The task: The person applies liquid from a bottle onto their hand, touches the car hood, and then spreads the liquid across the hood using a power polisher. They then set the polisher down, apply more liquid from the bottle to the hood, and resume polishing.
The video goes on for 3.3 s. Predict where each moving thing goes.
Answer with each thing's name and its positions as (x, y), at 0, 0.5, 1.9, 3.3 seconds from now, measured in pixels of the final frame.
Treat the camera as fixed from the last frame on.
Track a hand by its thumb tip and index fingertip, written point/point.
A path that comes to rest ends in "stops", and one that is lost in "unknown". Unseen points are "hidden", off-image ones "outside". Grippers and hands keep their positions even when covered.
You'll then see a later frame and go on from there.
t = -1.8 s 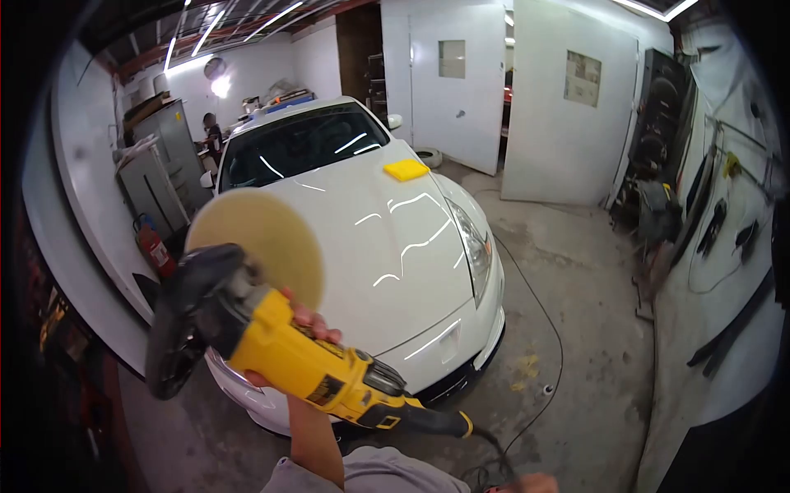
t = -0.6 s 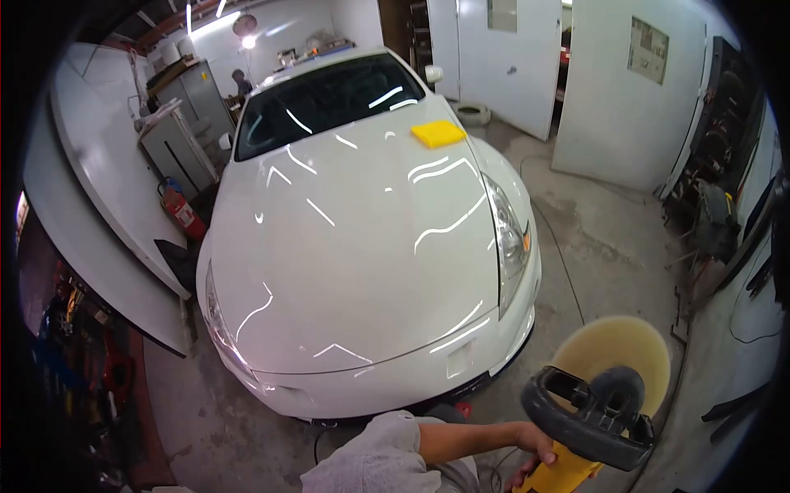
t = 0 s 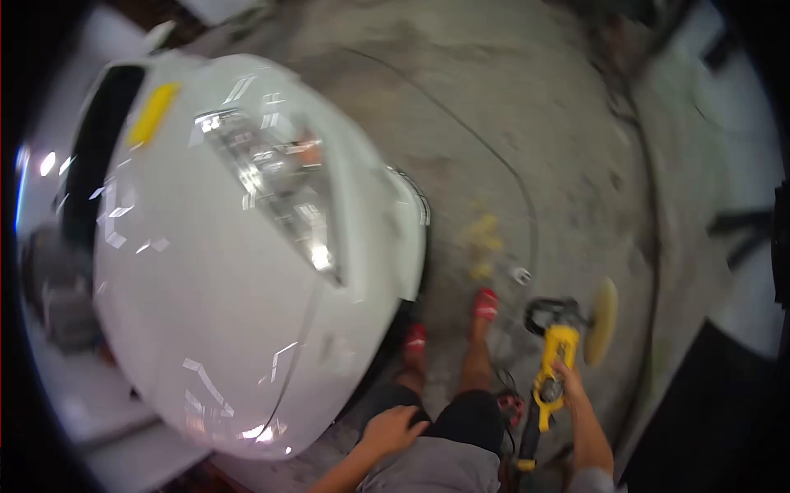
yellow power polisher with wool pad: (563, 345) (568, 261) (574, 290) (574, 290)
white squeeze bottle of polish: (521, 275) (521, 275) (396, 423) hidden
left hand: (429, 425)/(419, 411) (491, 309)/(482, 308) (441, 438)/(422, 410) outside/(127, 478)
right hand: (556, 364)/(551, 362) (557, 277)/(570, 273) (470, 423)/(467, 414) (166, 486)/(161, 470)

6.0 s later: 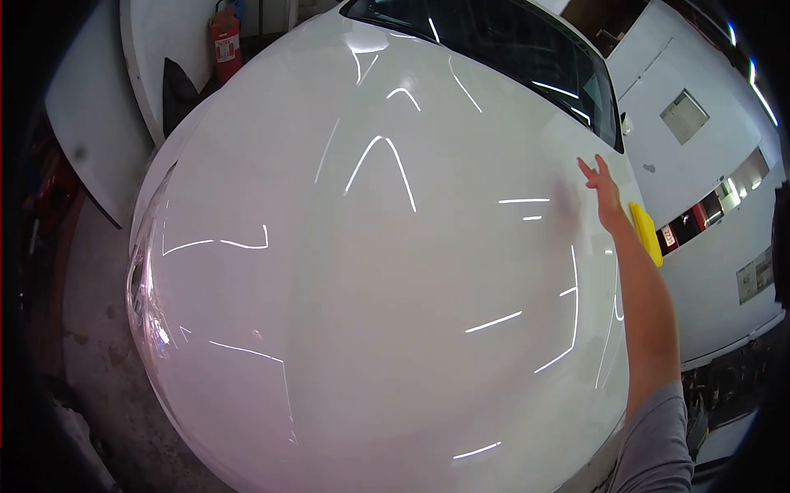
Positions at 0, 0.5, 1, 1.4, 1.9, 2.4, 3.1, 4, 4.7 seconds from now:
white squeeze bottle of polish: hidden hidden outside hidden hidden outside (215, 492) outside outside

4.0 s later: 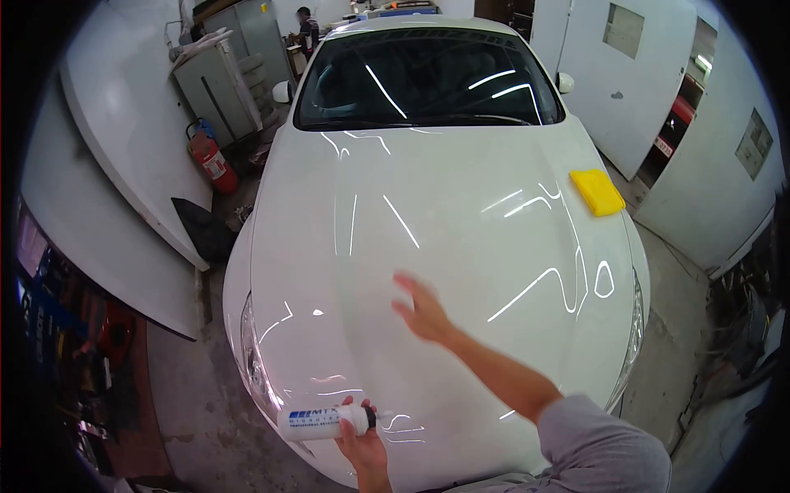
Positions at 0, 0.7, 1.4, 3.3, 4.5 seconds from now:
white squeeze bottle of polish: (327, 422) (341, 396) (287, 413) hidden (419, 387)
left hand: (337, 421)/(337, 404) (378, 391)/(347, 373) (285, 412)/(293, 396) unknown
right hand: (396, 305)/(398, 278) (425, 389)/(413, 375) (443, 199)/(446, 180) unknown

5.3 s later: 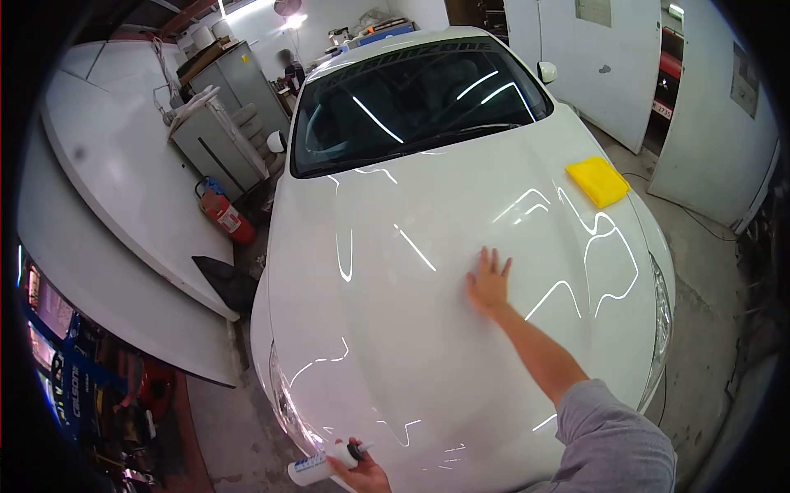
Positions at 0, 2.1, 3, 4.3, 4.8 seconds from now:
white squeeze bottle of polish: (326, 463) hidden outside hidden hidden

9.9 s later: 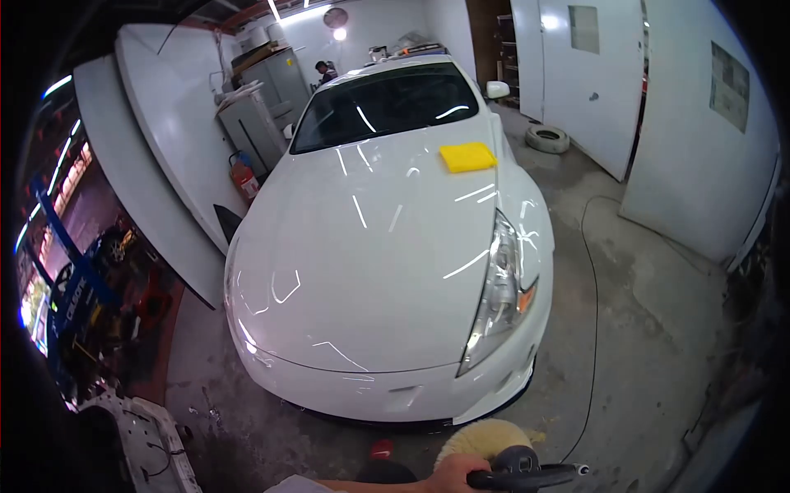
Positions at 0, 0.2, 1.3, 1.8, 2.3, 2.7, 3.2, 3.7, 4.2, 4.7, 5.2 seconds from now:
yellow power polisher with wool pad: (512, 475) (439, 476) (159, 262) (190, 261) (219, 259) (239, 258) (279, 185) (260, 184) (272, 189) (292, 173) (300, 170)
left hand: (492, 487)/(485, 477) (411, 474)/(404, 463) (147, 250)/(145, 249) unknown
right hand: (510, 491)/(506, 480) (462, 492)/(470, 479) outside unknown

